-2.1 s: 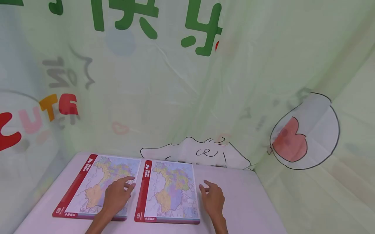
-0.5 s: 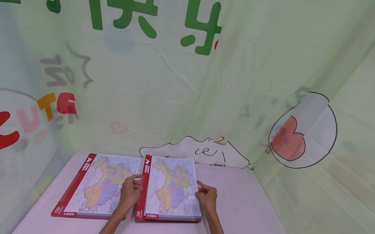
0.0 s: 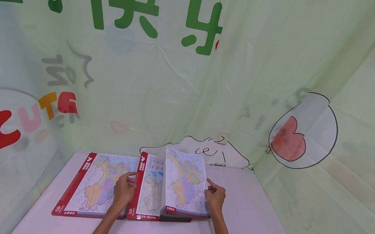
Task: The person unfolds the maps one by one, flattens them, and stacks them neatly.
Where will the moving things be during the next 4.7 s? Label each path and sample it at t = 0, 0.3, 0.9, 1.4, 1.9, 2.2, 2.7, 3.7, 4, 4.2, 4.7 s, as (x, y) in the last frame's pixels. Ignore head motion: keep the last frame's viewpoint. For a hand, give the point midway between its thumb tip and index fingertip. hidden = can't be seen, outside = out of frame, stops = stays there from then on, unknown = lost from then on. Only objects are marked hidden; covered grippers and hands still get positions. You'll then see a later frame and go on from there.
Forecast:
red-edged folding map of China: (98, 184) (98, 184) (98, 184) (98, 184) (98, 184) (98, 184) (98, 184) (89, 180) (89, 192) (92, 212) (93, 216)
left hand: (144, 178) (135, 176) (122, 173) (115, 171) (112, 172) (110, 173) (109, 175) (96, 186) (94, 194) (92, 204) (89, 211)
right hand: (216, 184) (225, 185) (236, 190) (246, 191) (255, 194) (256, 195) (259, 197) (162, 196) (162, 195) (162, 195) (164, 189)

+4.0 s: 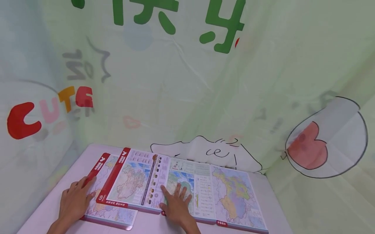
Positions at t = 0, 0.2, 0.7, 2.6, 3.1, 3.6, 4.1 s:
red-edged folding map of China: (101, 190) (103, 211) (104, 215) (96, 214) (82, 213) (78, 222) (135, 196)
left hand: (103, 187) (101, 196) (98, 203) unknown
right hand: (169, 194) (169, 194) (172, 188) (156, 211) (159, 210) (155, 206) (180, 194)

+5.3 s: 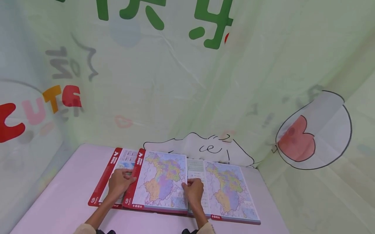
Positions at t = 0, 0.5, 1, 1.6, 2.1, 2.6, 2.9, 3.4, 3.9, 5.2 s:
red-edged folding map of China: (158, 181) (158, 181) (159, 181) (161, 181) (163, 180) (164, 178) (166, 178) (169, 179) (171, 180) (173, 185)
left hand: (143, 174) (142, 175) (143, 175) (141, 175) (136, 174) (127, 173) (122, 172) (115, 172) stops
right hand: (193, 181) (196, 175) (194, 176) (196, 176) (200, 176) (211, 175) (221, 176) (234, 180) (244, 183) (261, 192)

